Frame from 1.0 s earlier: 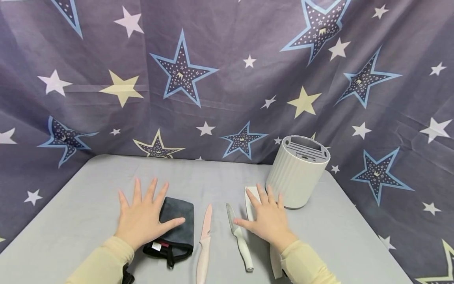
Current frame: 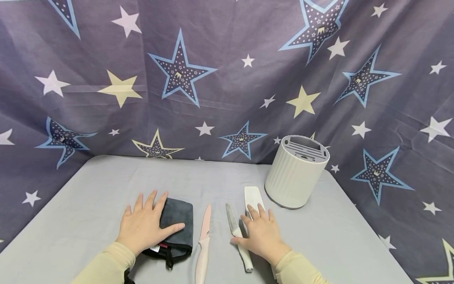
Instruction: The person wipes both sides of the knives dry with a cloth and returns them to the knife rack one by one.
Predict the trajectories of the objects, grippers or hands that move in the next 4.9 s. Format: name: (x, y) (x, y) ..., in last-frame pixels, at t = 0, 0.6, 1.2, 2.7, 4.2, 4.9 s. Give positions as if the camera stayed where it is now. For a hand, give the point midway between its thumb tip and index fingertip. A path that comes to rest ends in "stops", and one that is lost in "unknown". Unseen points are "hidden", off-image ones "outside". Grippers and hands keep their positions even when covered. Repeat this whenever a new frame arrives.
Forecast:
dark gray folded cloth: (175, 225) (175, 225) (174, 224) (177, 225) (195, 196) (207, 199)
small steel knife with white handle: (238, 234) (238, 234) (238, 234) (239, 225) (236, 214) (231, 212)
left hand: (171, 207) (168, 210) (165, 213) (170, 221) (183, 196) (192, 195)
right hand: (231, 227) (234, 237) (234, 239) (237, 230) (233, 219) (226, 216)

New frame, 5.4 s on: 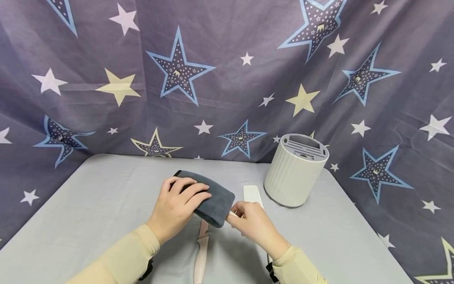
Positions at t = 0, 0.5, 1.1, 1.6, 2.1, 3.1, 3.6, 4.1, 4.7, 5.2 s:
dark gray folded cloth: (210, 197) (213, 197) (212, 199) (210, 199) (204, 197) (196, 194) (199, 195) (202, 198) stops
left hand: (199, 195) (203, 198) (204, 202) (201, 202) (196, 199) (188, 194) (193, 197) (196, 200) stops

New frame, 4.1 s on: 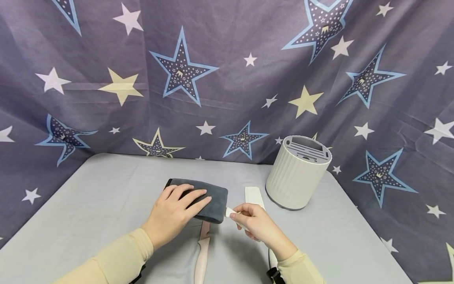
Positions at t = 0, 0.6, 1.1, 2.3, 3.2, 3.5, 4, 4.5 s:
dark gray folded cloth: (204, 199) (206, 199) (205, 199) (189, 192) (182, 192) (182, 192) (188, 193) (195, 197)
left hand: (198, 201) (200, 203) (198, 200) (183, 193) (177, 191) (176, 190) (180, 192) (189, 197)

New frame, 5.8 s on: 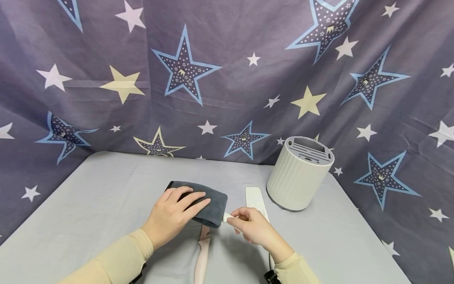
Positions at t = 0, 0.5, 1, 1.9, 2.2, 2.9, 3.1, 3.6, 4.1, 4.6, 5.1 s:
dark gray folded cloth: (204, 201) (195, 199) (191, 195) (188, 194) (185, 194) (186, 197) (189, 198) (192, 203) (200, 209) (207, 216) (209, 216)
small steel knife with white handle: (227, 217) (228, 218) (230, 218) (232, 216) (234, 213) (236, 206) (236, 205) (235, 204) (233, 204) stops
left hand: (198, 202) (191, 199) (185, 196) (174, 194) (173, 193) (175, 191) (178, 191) (181, 192) (186, 193) (194, 197) (196, 197)
right hand: (222, 219) (224, 221) (226, 221) (228, 219) (229, 216) (231, 210) (231, 209) (229, 208) (228, 208) (226, 208) (224, 207)

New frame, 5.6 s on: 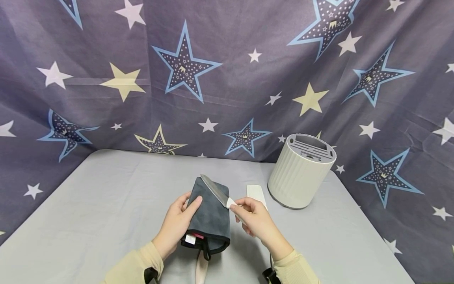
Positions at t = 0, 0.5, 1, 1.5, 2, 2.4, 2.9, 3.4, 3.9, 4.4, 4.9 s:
dark gray folded cloth: (209, 213) (203, 210) (198, 205) (190, 200) (189, 201) (196, 205) (202, 211) (207, 214) (203, 213) (195, 207) (188, 204)
left hand: (194, 193) (188, 189) (180, 186) (171, 183) (171, 183) (178, 187) (186, 191) (193, 195) (187, 194) (177, 190) (168, 187)

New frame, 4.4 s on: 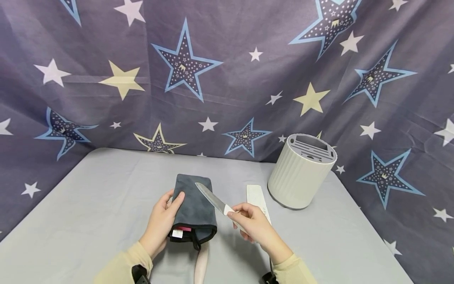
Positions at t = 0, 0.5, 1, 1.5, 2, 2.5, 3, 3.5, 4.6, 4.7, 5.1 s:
dark gray folded cloth: (194, 207) (187, 204) (184, 201) (185, 203) (191, 206) (197, 210) (205, 215) stops
small steel knife with white handle: (228, 210) (228, 211) (228, 211) (228, 211) (228, 211) (228, 210) (227, 208) (228, 204) (235, 197) stops
left hand: (176, 189) (167, 187) (163, 185) (163, 186) (170, 189) (178, 192) (190, 195) (194, 199) stops
right hand: (223, 213) (222, 214) (223, 215) (223, 216) (223, 214) (223, 214) (221, 212) (222, 210) (231, 198) stops

